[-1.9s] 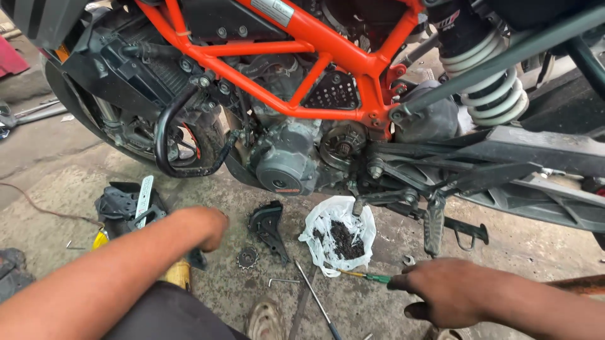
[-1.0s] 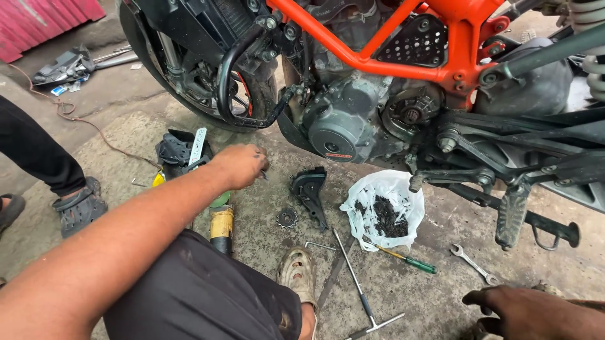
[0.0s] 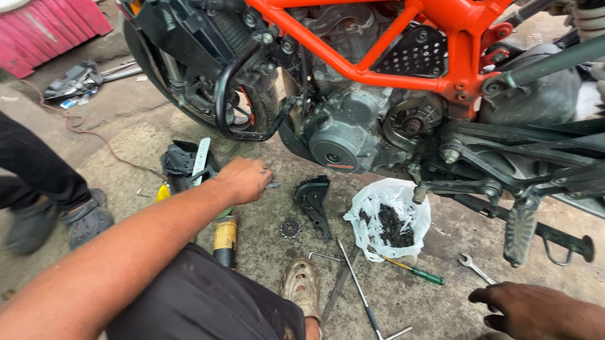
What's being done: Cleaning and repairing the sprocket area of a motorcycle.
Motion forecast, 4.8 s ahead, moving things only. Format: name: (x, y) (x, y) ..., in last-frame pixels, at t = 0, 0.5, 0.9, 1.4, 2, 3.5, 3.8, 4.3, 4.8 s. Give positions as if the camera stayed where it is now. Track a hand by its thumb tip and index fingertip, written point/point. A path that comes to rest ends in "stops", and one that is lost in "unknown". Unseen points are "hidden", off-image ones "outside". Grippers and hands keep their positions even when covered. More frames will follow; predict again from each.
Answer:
green-handled screwdriver with yellow shaft: (408, 268) (408, 268) (408, 268) (408, 268) (408, 268) (401, 291) (379, 264) (400, 262) (377, 209)
small grey-blue rag: (271, 184) (258, 178) (262, 174) (255, 173) (259, 187) (250, 215) (258, 203) (254, 204) (253, 202)
left hand: (259, 188)/(258, 183) (249, 181)/(245, 180) (253, 183)/(254, 167) (247, 183)/(243, 180) (250, 188)/(253, 179) (237, 219)/(244, 210) (250, 210)/(254, 200) stops
right hand: (488, 327)/(477, 302) (492, 329)/(478, 306) (490, 335)/(480, 303) (489, 327)/(482, 301) (486, 322)/(476, 297) (409, 306)/(415, 292) (381, 282)/(398, 267) (398, 279)/(407, 272) (366, 223)/(373, 216)

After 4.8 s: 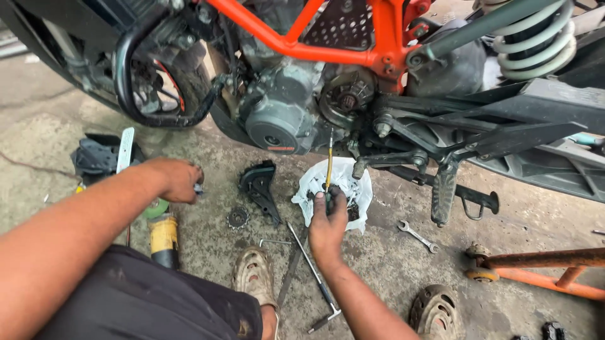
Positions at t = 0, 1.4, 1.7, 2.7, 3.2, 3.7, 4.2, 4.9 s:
green-handled screwdriver with yellow shaft: (328, 181) (331, 172) (330, 172) (338, 165) (340, 158) (344, 152) (332, 155) (338, 154)
small grey-blue rag: (198, 189) (185, 193) stops
left hand: (194, 201)/(194, 185) (183, 204)/(181, 187) stops
right hand: (318, 196)/(324, 189) (326, 184)/(322, 187) (325, 184)/(319, 181) (332, 179)/(326, 175) (334, 173)/(328, 169) (341, 161)/(330, 158) (337, 166)/(320, 159) (345, 166)/(332, 161)

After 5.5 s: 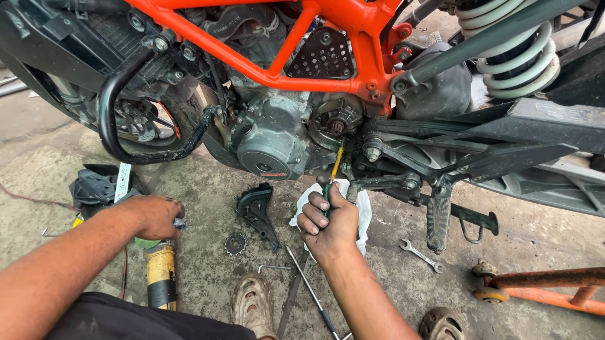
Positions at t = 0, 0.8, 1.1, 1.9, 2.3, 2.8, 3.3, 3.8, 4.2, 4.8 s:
right hand: (338, 183)/(324, 181) (330, 194)/(317, 192) (333, 191)/(319, 189) (350, 183)/(330, 181) (325, 191)/(308, 193) (345, 188)/(325, 188) (341, 185)/(322, 187) (338, 185)/(320, 188) stops

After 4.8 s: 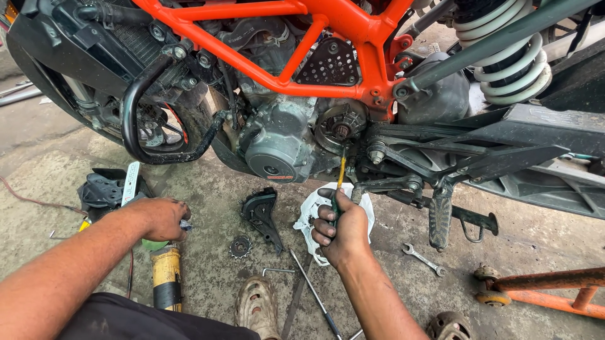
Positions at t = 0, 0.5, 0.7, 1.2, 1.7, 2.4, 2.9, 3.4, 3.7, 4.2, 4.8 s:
green-handled screwdriver with yellow shaft: (340, 182) (341, 182) (341, 182) (340, 183) (341, 180) (341, 183) (334, 188) (318, 184) (314, 183) (317, 172) (335, 164)
right hand: (340, 191)/(324, 195) (340, 193)/(324, 196) (341, 192)/(325, 195) (341, 193)/(324, 195) (346, 194)/(329, 192) (348, 194)/(328, 187) (328, 198)/(315, 203) (320, 195)/(303, 201) (318, 196)/(295, 198) (323, 185)/(302, 180) (335, 175)/(319, 171)

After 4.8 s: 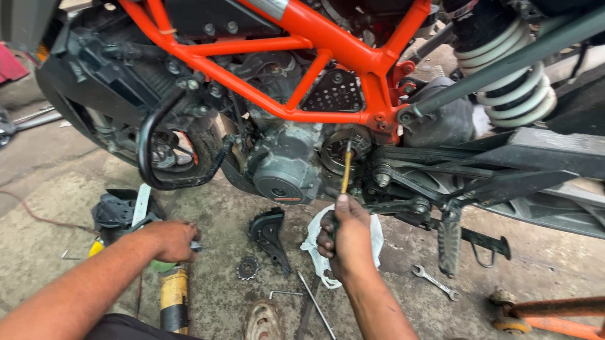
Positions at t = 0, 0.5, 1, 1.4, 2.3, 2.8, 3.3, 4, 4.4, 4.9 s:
green-handled screwdriver with yellow shaft: (344, 184) (342, 191) (349, 188) (326, 201) (296, 196) (307, 196) stops
small grey-blue rag: (196, 246) (201, 248) (200, 247) (229, 244) (288, 181) (299, 180) (298, 174) (296, 171) (302, 174) (303, 170)
left hand: (193, 258)/(195, 240) (198, 259)/(199, 243) (197, 259)/(195, 240) (232, 253)/(223, 231) (306, 179)/(289, 169) (314, 179)/(300, 164) (310, 179)/(298, 169) (308, 178)/(294, 164) (316, 176)/(303, 164) (316, 175)/(301, 165)
right hand: (344, 195)/(328, 191) (335, 207)/(347, 187) (339, 207)/(351, 186) (324, 217)/(327, 202) (301, 225)/(289, 203) (314, 221)/(301, 200) (298, 217)/(290, 198) (300, 218)/(293, 198) (305, 212)/(299, 194) (299, 214)/(295, 194)

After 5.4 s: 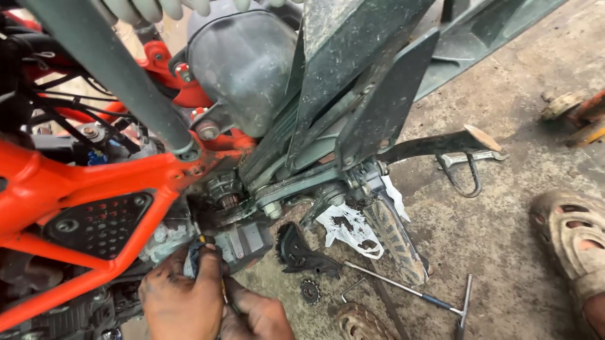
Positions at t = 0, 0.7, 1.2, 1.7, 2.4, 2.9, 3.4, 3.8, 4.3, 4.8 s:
green-handled screwdriver with yellow shaft: (219, 276) (225, 269) (229, 269) (213, 275) (227, 267) (220, 270) (216, 269) (220, 264) (216, 268) (206, 294)
small grey-blue rag: (194, 257) (201, 249) (206, 247) (193, 254) (204, 254) (200, 252) (196, 254) (196, 244) (196, 254) (192, 260)
left hand: (213, 248)/(201, 244) (217, 241)/(201, 240) (221, 241)/(207, 237) (205, 249)/(189, 244) (210, 255)/(202, 246) (208, 253)/(200, 246) (202, 258)/(199, 250) (202, 249)/(198, 244) (199, 255)/(196, 251) (199, 263)/(193, 259)
right hand: (225, 307)/(219, 274) (225, 302)/(220, 265) (229, 300)/(230, 263) (222, 312)/(221, 274) (235, 298)/(236, 269) (225, 303)/(225, 276) (230, 304)/(230, 272) (234, 301)/(229, 272) (228, 305)/(226, 279) (214, 320)/(205, 312)

